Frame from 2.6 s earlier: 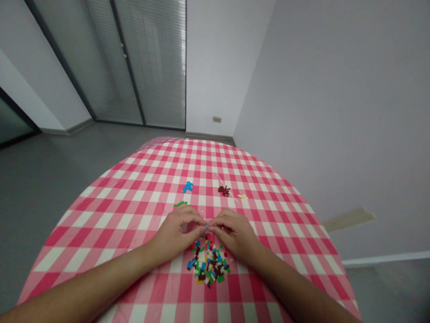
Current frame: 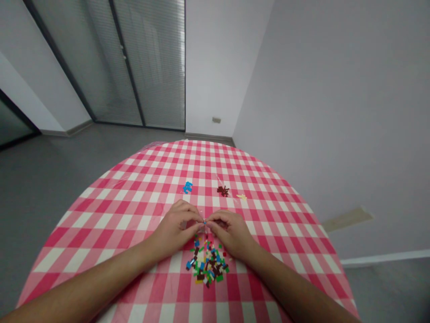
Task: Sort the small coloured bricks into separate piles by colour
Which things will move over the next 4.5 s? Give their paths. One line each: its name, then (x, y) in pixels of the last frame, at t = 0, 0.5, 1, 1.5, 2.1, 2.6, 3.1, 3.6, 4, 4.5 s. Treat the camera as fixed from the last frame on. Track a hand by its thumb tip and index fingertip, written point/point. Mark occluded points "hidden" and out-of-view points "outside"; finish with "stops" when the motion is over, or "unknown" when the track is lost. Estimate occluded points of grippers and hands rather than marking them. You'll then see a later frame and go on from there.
small blue brick: (205, 223) (207, 225) (206, 226) (205, 222) (178, 193) (177, 196) (181, 192) (184, 191) (185, 191) hidden
left hand: (203, 224)/(204, 226) (205, 225)/(208, 226) (204, 225)/(206, 225) (200, 219)/(203, 222) (174, 193)/(176, 195) (174, 197)/(177, 198) (175, 198)/(181, 196) (177, 198)/(185, 193) (174, 195)/(184, 190) (177, 199)/(187, 201)
right hand: (208, 223)/(205, 227) (209, 221)/(213, 221) (207, 223)/(216, 223) (208, 225)/(212, 224) (211, 228)/(210, 226) (211, 227)/(210, 225) (211, 227)/(210, 225) (208, 234)/(203, 236) (199, 248)/(198, 249) (200, 252)/(197, 253)

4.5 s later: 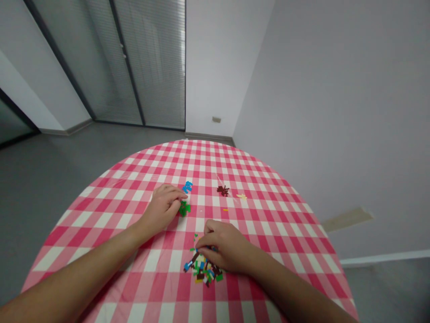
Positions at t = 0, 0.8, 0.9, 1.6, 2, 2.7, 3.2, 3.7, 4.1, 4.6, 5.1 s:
small blue brick: hidden (200, 243) (202, 239) (208, 224) (208, 225) (207, 224) (184, 192) (178, 191) (179, 193) (181, 190) (185, 191)
left hand: (178, 199)/(187, 201) (178, 202)/(188, 206) (181, 205)/(191, 208) (206, 225)/(207, 225) (205, 225)/(211, 226) (205, 226)/(210, 226) (182, 194)/(182, 195) (173, 191)/(175, 191) (175, 194)/(178, 194) (175, 197)/(182, 193) (177, 198)/(186, 193)
right hand: (201, 252)/(198, 252) (204, 244)/(205, 248) (206, 236)/(206, 241) (208, 223)/(210, 228) (208, 227)/(208, 231) (206, 227)/(207, 230) (209, 225)/(207, 229) (210, 224)/(208, 228) (210, 226)/(206, 231) (210, 226)/(206, 230) (209, 236)/(203, 241)

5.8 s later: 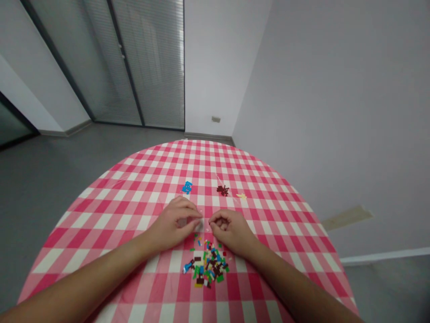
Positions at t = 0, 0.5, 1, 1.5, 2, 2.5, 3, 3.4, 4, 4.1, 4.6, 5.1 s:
small dark brown brick: (210, 223) (207, 219) (206, 220) (206, 220) (220, 207) (228, 200) (228, 198) (226, 196) hidden hidden hidden hidden
tiny pale pink brick: hidden hidden hidden hidden (207, 230) (207, 230) (207, 230) (207, 230) (208, 231) (207, 229) (203, 218) (206, 222)
left hand: (198, 218)/(203, 219) (204, 222)/(207, 223) (204, 222)/(207, 223) (203, 220)/(206, 223) (201, 218)/(203, 220) (200, 218)/(201, 222) (199, 218)/(201, 222) (188, 212)/(197, 213) (205, 232)/(210, 236) (205, 233)/(207, 239) (202, 216)/(203, 222) (204, 220)/(204, 227)
right hand: (212, 226)/(209, 227) (210, 220)/(215, 218) (208, 222)/(214, 220) (207, 222)/(212, 220) (223, 208)/(225, 209) (232, 201)/(233, 204) (233, 205)/(228, 201) (232, 202)/(226, 197) (225, 207)/(220, 207) (225, 207)/(220, 206) (228, 203)/(222, 203) (210, 223)/(207, 225)

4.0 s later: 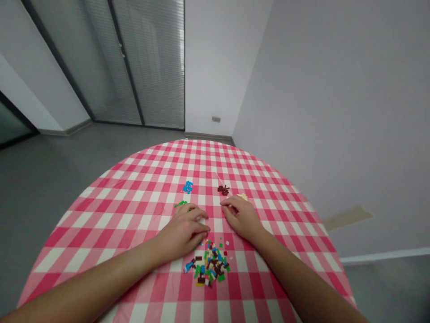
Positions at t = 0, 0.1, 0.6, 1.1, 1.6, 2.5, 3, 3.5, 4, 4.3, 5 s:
tiny pale pink brick: (208, 231) (208, 229) (204, 218) (207, 221) (207, 222) hidden hidden hidden hidden hidden hidden
left hand: (206, 232)/(211, 235) (205, 232)/(208, 238) (203, 215)/(204, 222) (205, 219)/(205, 226) (205, 219)/(205, 227) (203, 218)/(204, 224) (200, 215)/(202, 221) stops
right hand: (225, 207)/(220, 206) (226, 207)/(220, 206) (229, 203)/(223, 202) (211, 223)/(207, 225) (211, 224)/(206, 223) (232, 201)/(229, 202) (217, 208)/(215, 209) (217, 215)/(214, 215) (238, 199)/(236, 201) unknown

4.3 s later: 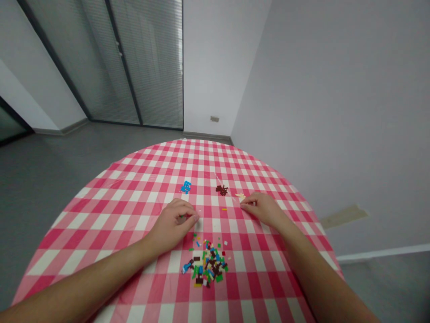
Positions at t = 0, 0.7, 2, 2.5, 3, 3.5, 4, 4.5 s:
left hand: (197, 215)/(199, 221) (196, 214)/(197, 220) (172, 192)/(172, 195) (166, 195)/(168, 194) (188, 222)/(196, 227) (202, 244)/(201, 248) (201, 223)/(205, 227) (206, 233)/(208, 239)

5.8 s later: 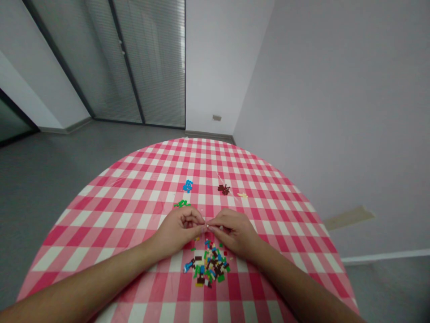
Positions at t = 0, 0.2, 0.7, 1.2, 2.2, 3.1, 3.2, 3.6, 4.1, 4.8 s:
small light pink brick: (207, 226) (208, 225) (207, 227) (202, 225) (172, 194) hidden hidden hidden hidden hidden
left hand: (207, 227)/(202, 227) (205, 227)/(205, 227) (205, 228)/(210, 229) (199, 221)/(201, 225) (170, 195)/(171, 196) (192, 220)/(199, 222) (196, 223)/(201, 225) (204, 223)/(206, 223) stops
right hand: (210, 227)/(206, 228) (210, 227)/(205, 229) (209, 228)/(205, 232) (212, 224)/(209, 230) (220, 218)/(218, 224) (218, 224)/(214, 228) (216, 222)/(213, 226) (211, 221)/(207, 225) (209, 223)/(204, 228) (207, 226)/(204, 226)

